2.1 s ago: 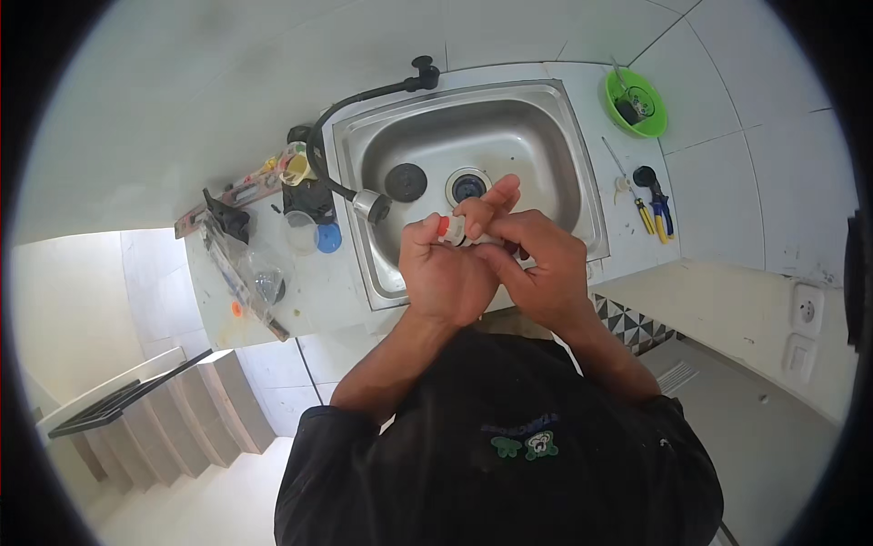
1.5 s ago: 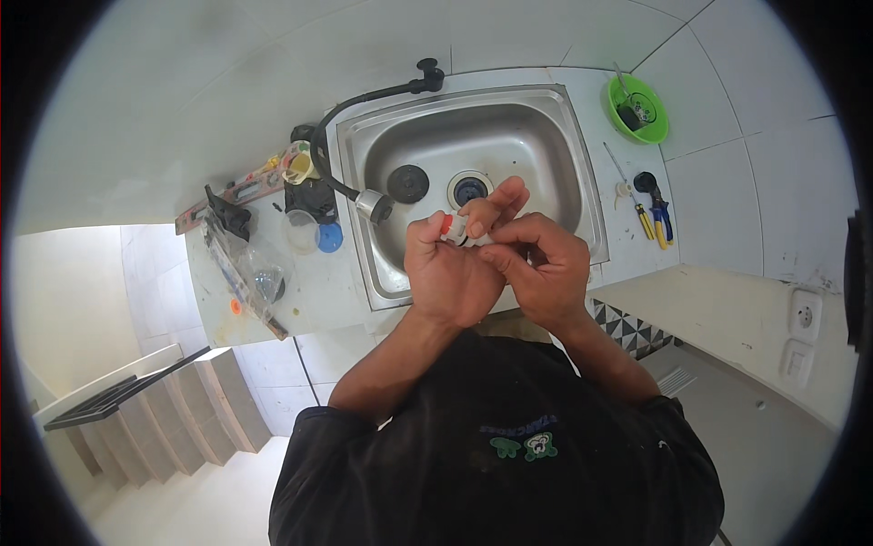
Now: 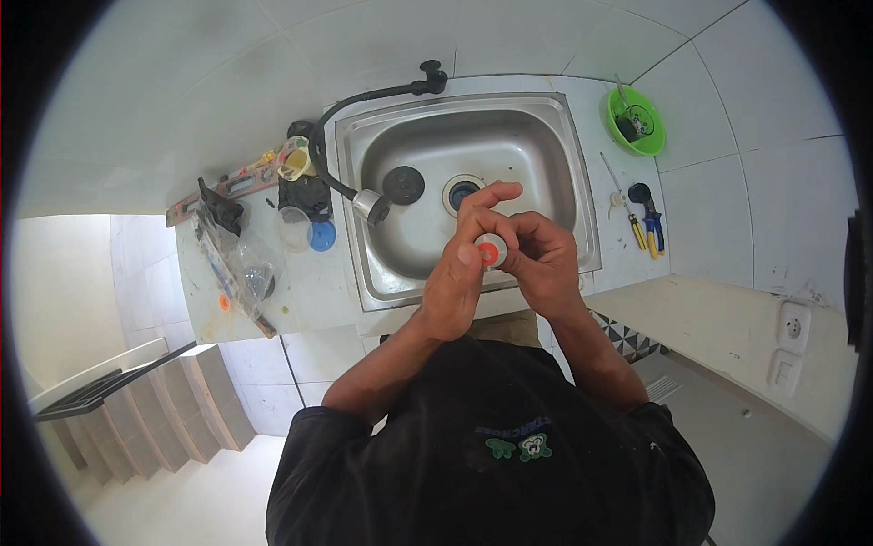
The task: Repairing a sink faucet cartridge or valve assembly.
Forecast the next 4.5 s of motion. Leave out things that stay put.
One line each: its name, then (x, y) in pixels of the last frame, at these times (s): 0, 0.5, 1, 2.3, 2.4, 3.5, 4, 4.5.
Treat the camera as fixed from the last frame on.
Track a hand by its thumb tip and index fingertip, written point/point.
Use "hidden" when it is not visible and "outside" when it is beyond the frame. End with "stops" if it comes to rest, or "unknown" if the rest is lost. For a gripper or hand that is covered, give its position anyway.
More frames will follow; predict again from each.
white plastic faucet cartridge with black O-ring: (492, 251) (496, 254) (503, 262) (513, 258) (513, 258) (505, 250) (502, 248) (509, 251)
small red rubber seal: (487, 254) (495, 261) (502, 268) (493, 265) (493, 267) (484, 257) (472, 249) (477, 250)
right hand: (497, 255)/(494, 238) (502, 257)/(487, 241) (510, 251)/(490, 245) (542, 235)/(541, 249) (541, 234)/(543, 252) (529, 246)/(529, 244) (522, 262)/(524, 238) (528, 253)/(518, 233)

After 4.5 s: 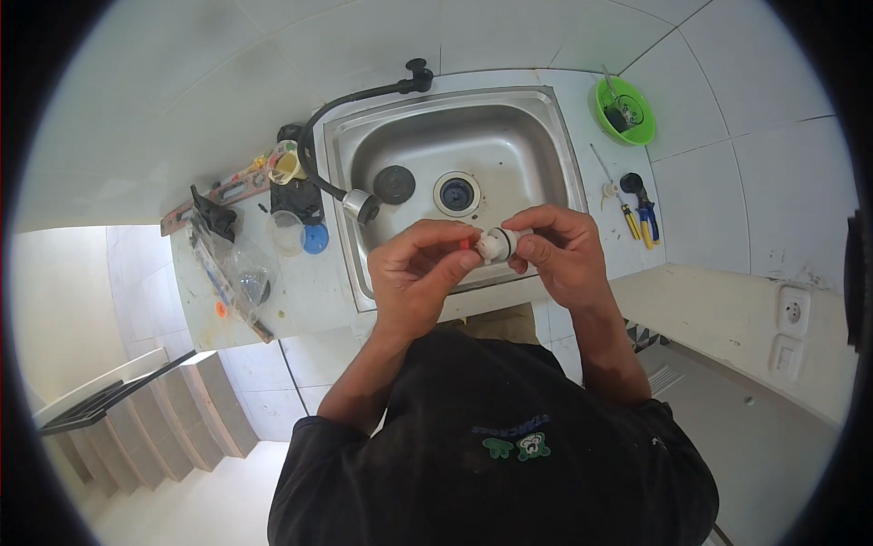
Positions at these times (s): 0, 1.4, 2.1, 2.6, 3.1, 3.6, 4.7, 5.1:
white plastic faucet cartridge with black O-ring: (498, 244) (506, 235) (497, 252) (500, 256) (503, 262) (504, 234) (484, 241) (486, 255)
left hand: (475, 258)/(469, 231) (441, 242)/(464, 208) (503, 275)/(498, 232) (505, 274)/(500, 236) (509, 280)/(503, 241) (478, 258)/(472, 197) (461, 240)/(451, 220) (465, 260)/(461, 248)
right hand: (517, 245)/(506, 226) (525, 243)/(505, 216) (513, 239)/(501, 225) (515, 242)/(508, 231) (521, 241)/(498, 251) (518, 242)/(498, 233) (495, 253)/(487, 228) (497, 263)/(489, 239)

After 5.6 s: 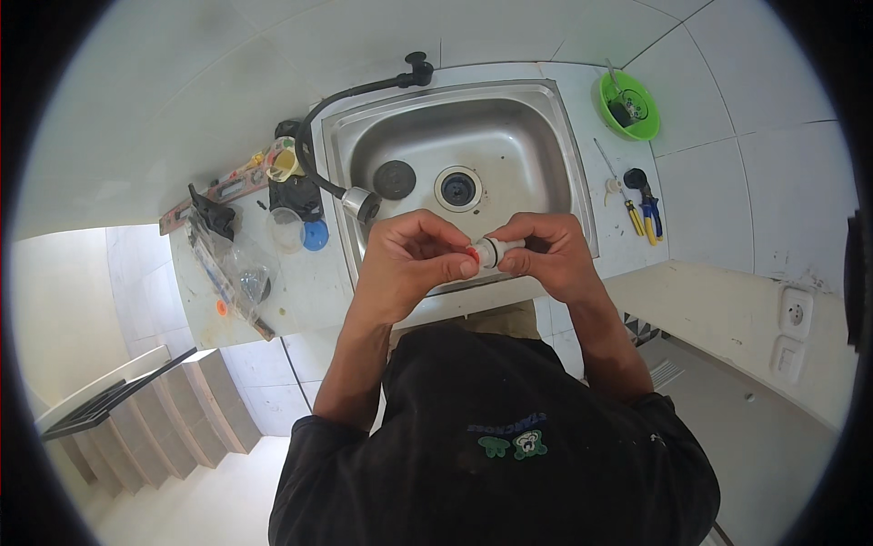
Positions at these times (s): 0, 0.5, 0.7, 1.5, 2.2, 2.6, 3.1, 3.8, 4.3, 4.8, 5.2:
white plastic faucet cartridge with black O-ring: (490, 253) (484, 247) (481, 247) (465, 255) (467, 251) (454, 249) (475, 237) (480, 88) (448, 66) (433, 68) (427, 74)
small red rubber seal: (472, 255) (473, 248) (467, 247) (448, 250) (450, 248) (435, 246) (463, 236) (462, 90) (433, 69) (424, 66) hidden
left hand: (474, 261)/(461, 247) (474, 266)/(463, 233) (480, 267)/(469, 230) (465, 277)/(441, 251) (467, 275)/(441, 250) (453, 271)/(422, 242) (473, 256)/(448, 217) (365, 256)/(334, 247) (375, 256)/(336, 248) (369, 266)/(329, 256) (364, 269)/(325, 262)
right hand: (499, 264)/(492, 244) (500, 248)/(481, 236) (500, 244)/(478, 234) (500, 260)/(493, 283) (497, 254)/(493, 277) (487, 269)/(492, 274) (492, 242)/(474, 225) (490, 90)/(489, 82) (453, 62)/(451, 56) (448, 57)/(442, 54) (441, 66)/(433, 64)

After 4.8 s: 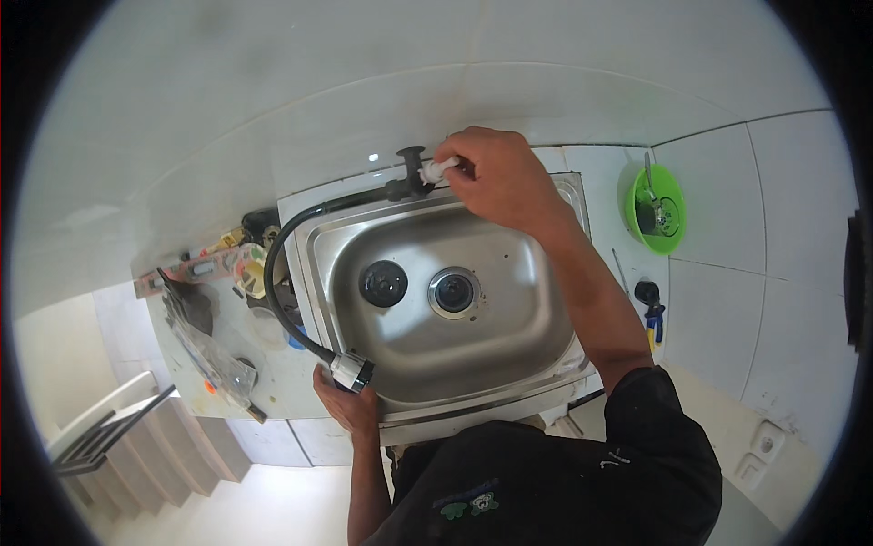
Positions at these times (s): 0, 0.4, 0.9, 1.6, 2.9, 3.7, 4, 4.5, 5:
white plastic faucet cartridge with black O-ring: (434, 172) (424, 179) (422, 178) (416, 181) (417, 177) hidden hidden (417, 176) (416, 177)
left hand: (359, 375)/(316, 366) (354, 377)/(313, 369) (360, 373)/(313, 367) (357, 375)/(314, 366) (393, 228)/(379, 225) (412, 154)/(415, 173) (400, 157)/(414, 172) (391, 174)/(404, 172) (397, 183)/(400, 181)
right hand: (456, 164)/(447, 156) (445, 174)/(434, 169) (439, 172)/(428, 170) (430, 178)/(425, 177) (423, 147)/(415, 168) (403, 157)/(407, 188) (408, 149)/(401, 180) (427, 177)/(419, 163) (425, 176)/(420, 167)

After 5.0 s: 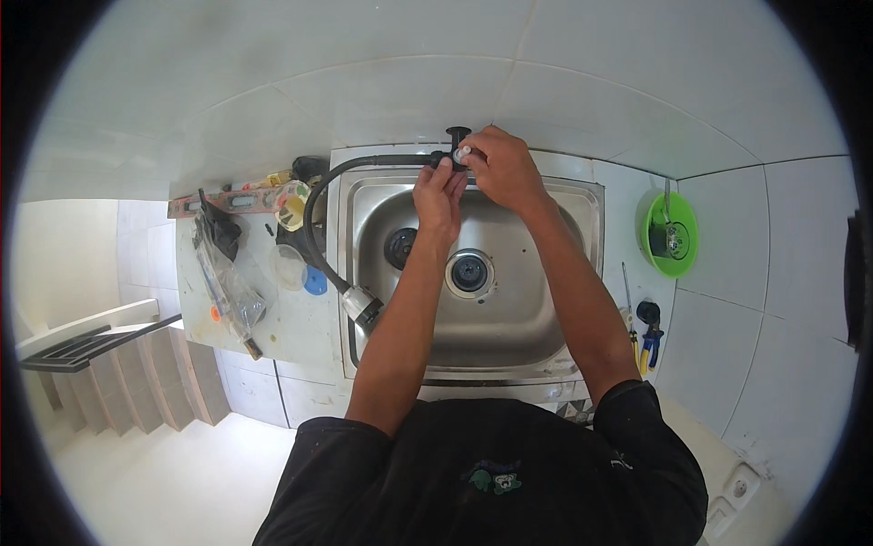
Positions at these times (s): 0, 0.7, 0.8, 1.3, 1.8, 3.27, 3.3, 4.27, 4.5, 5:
white plastic faucet cartridge with black O-ring: (462, 154) (477, 152) (472, 154) (485, 150) (518, 169) (462, 293) (458, 301) (417, 353) (423, 357) (429, 367)
small red rubber seal: hidden (465, 158) (459, 158) (472, 154) (490, 180) stops
left hand: (444, 159)/(447, 159) (471, 201)/(429, 174) (473, 201)/(428, 174) (475, 202)/(428, 177) (470, 205)/(424, 181) (459, 299)/(452, 275) (455, 308)/(448, 283) (408, 361)/(416, 331) (396, 354)/(429, 334) (404, 383)/(427, 345)
right hand: (471, 156)/(467, 148) (490, 157)/(487, 146) (484, 158)/(480, 147) (501, 155)/(497, 143) (525, 178)/(524, 168) (516, 166)/(513, 154) (514, 163)/(511, 152) (527, 145)/(525, 137) (516, 147)/(514, 137) (521, 148)/(523, 146)

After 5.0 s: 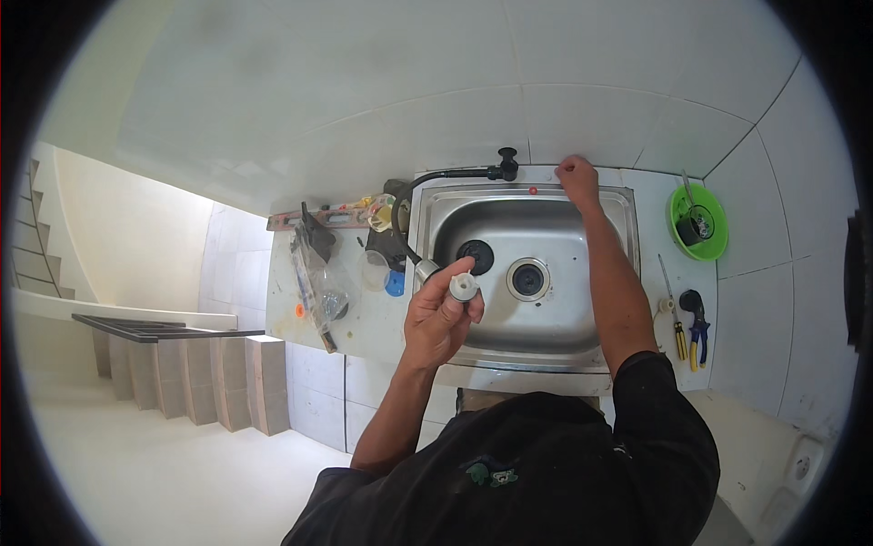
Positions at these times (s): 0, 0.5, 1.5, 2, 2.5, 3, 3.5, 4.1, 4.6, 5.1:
white plastic faucet cartridge with black O-ring: (464, 287) (480, 283) (492, 316) (504, 313) (501, 303) (492, 300) (490, 313) (503, 315) (524, 316) (517, 320)
small white ceramic valve disc: hidden (539, 273) (493, 329) (517, 311) (512, 306) (504, 302) (502, 320) (521, 320) (537, 321) (528, 328)
left hand: (443, 297)/(465, 277) (460, 292)/(469, 277) (483, 321)/(494, 303) (480, 321)/(489, 304) (484, 309)/(485, 295) (473, 303)/(477, 288) (476, 318)/(480, 297) (488, 318)/(493, 301) (503, 313)/(508, 301) (496, 317)/(507, 299)
right hand: (558, 168)/(559, 167) (544, 277)/(542, 266) (507, 346)/(498, 334) (527, 319)/(518, 305) (527, 299)/(504, 287) (532, 301)/(506, 287) (523, 343)/(523, 328) (524, 327)/(529, 323) (547, 319)/(544, 311) (545, 333)/(545, 325)

